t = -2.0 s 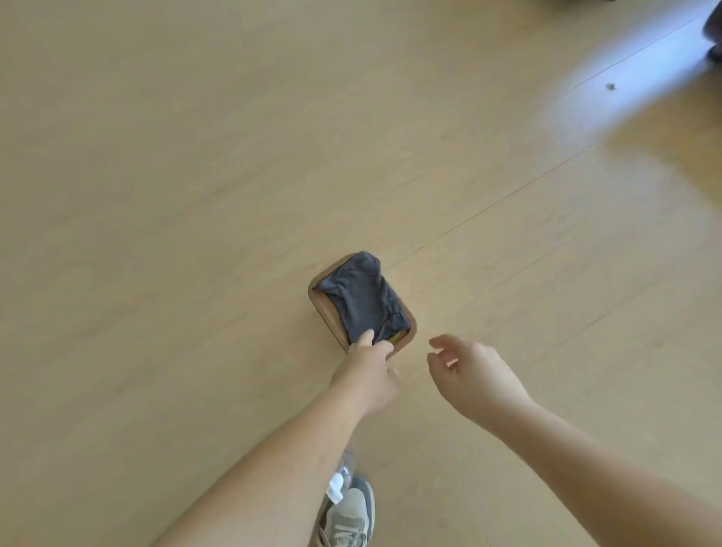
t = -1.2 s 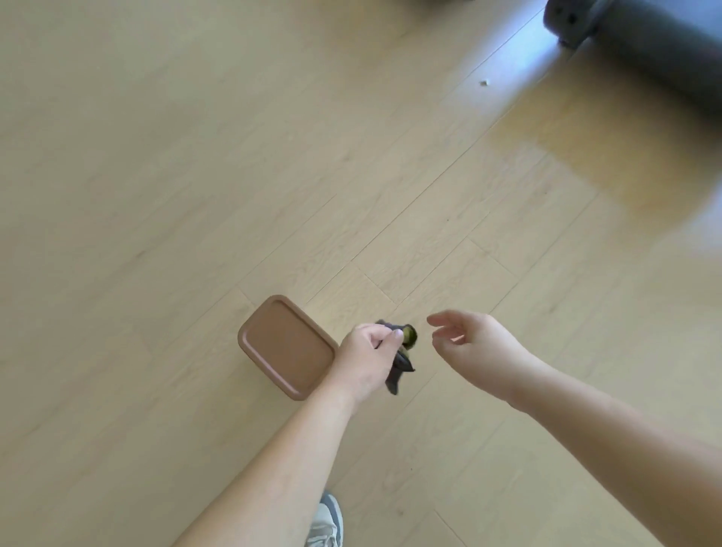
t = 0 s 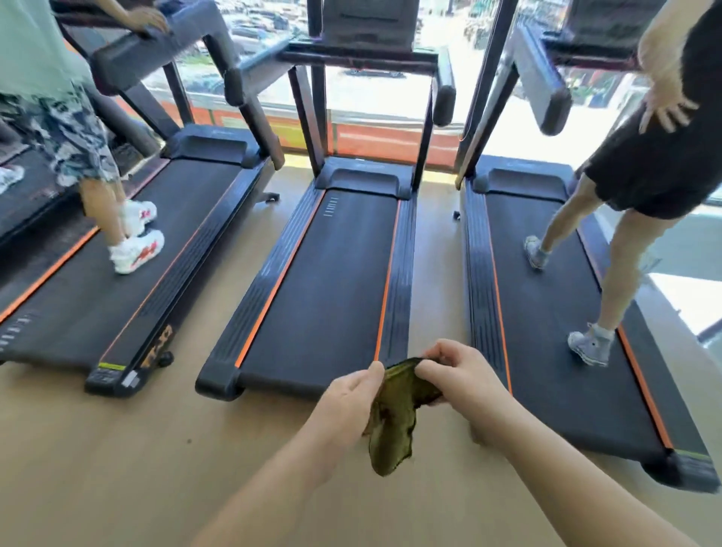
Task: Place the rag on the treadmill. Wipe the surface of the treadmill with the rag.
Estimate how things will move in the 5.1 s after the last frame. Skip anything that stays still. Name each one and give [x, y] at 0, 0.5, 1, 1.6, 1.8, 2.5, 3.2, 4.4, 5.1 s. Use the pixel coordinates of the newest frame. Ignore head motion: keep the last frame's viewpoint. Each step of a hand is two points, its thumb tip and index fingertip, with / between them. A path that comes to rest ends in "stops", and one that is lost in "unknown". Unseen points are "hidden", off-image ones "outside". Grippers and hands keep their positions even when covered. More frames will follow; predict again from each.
gray and green rag: [395, 408] [380, 248] [342, 212] [340, 226] [345, 236] [357, 231] [357, 232] [357, 230] [343, 216]
left hand: [382, 366]/[397, 397] [353, 233]/[368, 237] [313, 200]/[332, 200] [329, 219]/[330, 219] [337, 229]/[339, 232] [361, 226]/[353, 225] [370, 229]/[360, 230] [362, 223]/[352, 225] [350, 206]/[343, 205]
right hand: [421, 371]/[419, 374] [380, 214]/[381, 213] [323, 184]/[322, 187] [340, 214]/[342, 219] [347, 226]/[353, 226] [364, 223]/[367, 224] [362, 213]/[361, 213] [363, 190]/[361, 189] [362, 194]/[360, 190]

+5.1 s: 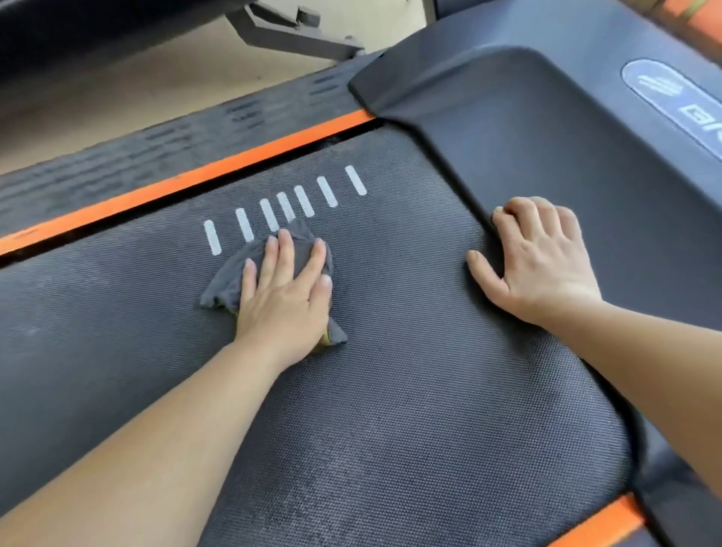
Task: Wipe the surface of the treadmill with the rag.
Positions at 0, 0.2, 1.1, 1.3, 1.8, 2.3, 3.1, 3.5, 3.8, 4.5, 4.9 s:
gray and green rag: [276, 284] [320, 298] [383, 312] [324, 268] [329, 246] [390, 231] [424, 240] [410, 254] [369, 222] [418, 257] [418, 257]
left hand: [325, 274]/[323, 238] [372, 298]/[361, 256] [438, 335]/[444, 287] [362, 259]/[361, 221] [377, 247]/[363, 209] [439, 234]/[437, 194] [465, 249]/[476, 210] [446, 269]/[460, 230] [414, 231]/[412, 193] [349, 282]/[320, 242] [343, 304]/[316, 259]
right hand: [475, 251]/[506, 222] [474, 250]/[505, 221] [475, 250]/[506, 223] [474, 250]/[507, 224] [486, 243]/[505, 223] [490, 243]/[503, 222] [489, 242]/[503, 221] [488, 243]/[504, 219] [486, 244]/[503, 219] [486, 245]/[504, 218] [482, 234]/[498, 216]

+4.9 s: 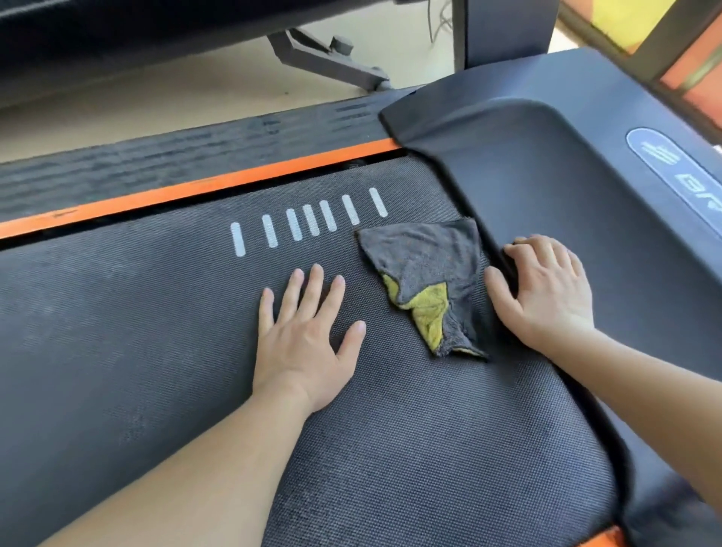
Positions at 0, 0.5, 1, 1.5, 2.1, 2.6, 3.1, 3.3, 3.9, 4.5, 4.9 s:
gray and green rag: [429, 282] [415, 212] [413, 252] [450, 323] [467, 331] [506, 338] [475, 359] [439, 383] [507, 381] [466, 397] [456, 375]
left hand: [359, 317]/[336, 271] [357, 316]/[336, 270] [355, 317]/[335, 272] [356, 318]/[334, 272] [354, 366]/[357, 321] stops
right hand: [494, 266]/[509, 251] [382, 225]/[388, 192] [389, 267]/[380, 236] [428, 359]/[419, 317] [443, 348]/[438, 308] [472, 354]/[480, 313] [420, 396]/[423, 346] [430, 432]/[425, 374] [469, 433]/[479, 377] [469, 450]/[467, 393] [457, 437]/[452, 384]

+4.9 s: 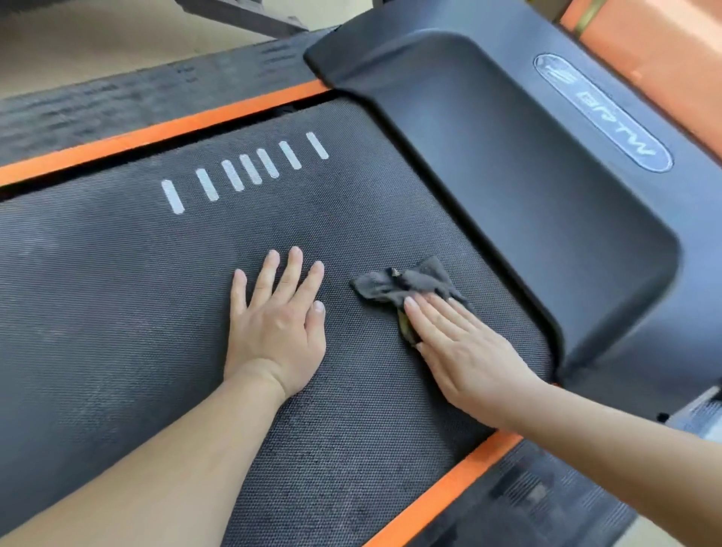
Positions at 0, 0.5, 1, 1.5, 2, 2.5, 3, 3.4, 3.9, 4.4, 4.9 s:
gray and green rag: [415, 298] [462, 260] [425, 282] [343, 334] [310, 299] [336, 324] [392, 345] [353, 261] [405, 327] [424, 350] [390, 357]
left hand: [315, 300]/[314, 262] [316, 300]/[314, 262] [318, 301]/[318, 262] [268, 379]/[282, 323] [356, 310]/[306, 270] [370, 373]/[358, 320] [385, 384]/[381, 328] [393, 300]/[372, 252] [423, 390]/[424, 339] [387, 394]/[396, 353] [273, 430]/[250, 356]
right hand: [422, 342]/[412, 302] [454, 295]/[457, 259] [418, 339]/[397, 292] [323, 383]/[295, 326] [484, 342]/[480, 304] [475, 346]/[476, 308] [478, 346]/[477, 307] [477, 344]/[477, 306] [480, 342]/[479, 306] [477, 346]/[478, 306] [475, 332]/[474, 307]

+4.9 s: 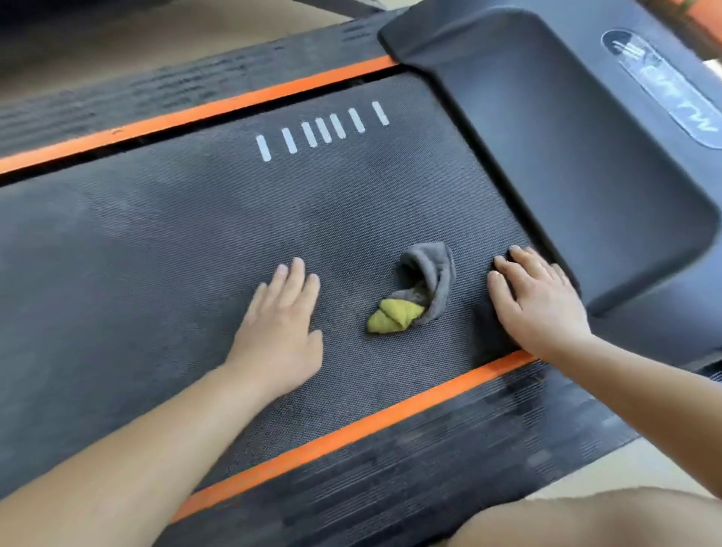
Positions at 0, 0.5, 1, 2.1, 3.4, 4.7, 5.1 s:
gray and green rag: [417, 291] [414, 292] [320, 311] [462, 282] [325, 362] [520, 291] [397, 266]
left hand: [319, 323]/[308, 267] [292, 323]/[254, 280] [283, 326]/[254, 281] [272, 324]/[253, 282] [272, 325]/[253, 283] [275, 325]/[255, 284] [263, 300]/[254, 268]
right hand: [492, 275]/[498, 259] [369, 324]/[394, 258] [312, 361]/[306, 318] [431, 297]/[445, 272] [327, 401]/[309, 369] [476, 304]/[499, 283] [363, 295]/[383, 264]

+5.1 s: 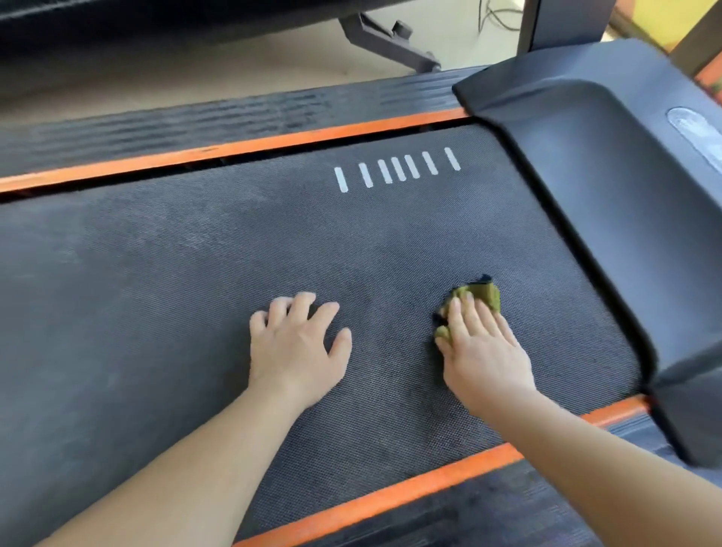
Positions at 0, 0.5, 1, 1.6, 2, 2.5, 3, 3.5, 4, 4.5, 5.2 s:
gray and green rag: [468, 308] [409, 259] [412, 254] [418, 312] [418, 319] [424, 352] [478, 348] [392, 331] [361, 337] [350, 357] [408, 314]
left hand: [346, 329]/[332, 296] [328, 304]/[310, 263] [328, 303]/[309, 263] [328, 304]/[309, 264] [328, 304]/[310, 264] [313, 323]/[292, 270] [313, 384]/[278, 326] [311, 384]/[279, 327] [307, 380]/[279, 328] [310, 372]/[280, 326] [309, 383]/[278, 326]
right hand: [442, 335]/[457, 305] [390, 277]/[396, 246] [389, 273]/[397, 243] [390, 347]/[399, 314] [381, 349]/[398, 318] [386, 380]/[402, 347] [431, 364]/[453, 336] [352, 363]/[367, 326] [337, 382]/[342, 345] [335, 412]/[331, 372] [369, 343]/[384, 309]

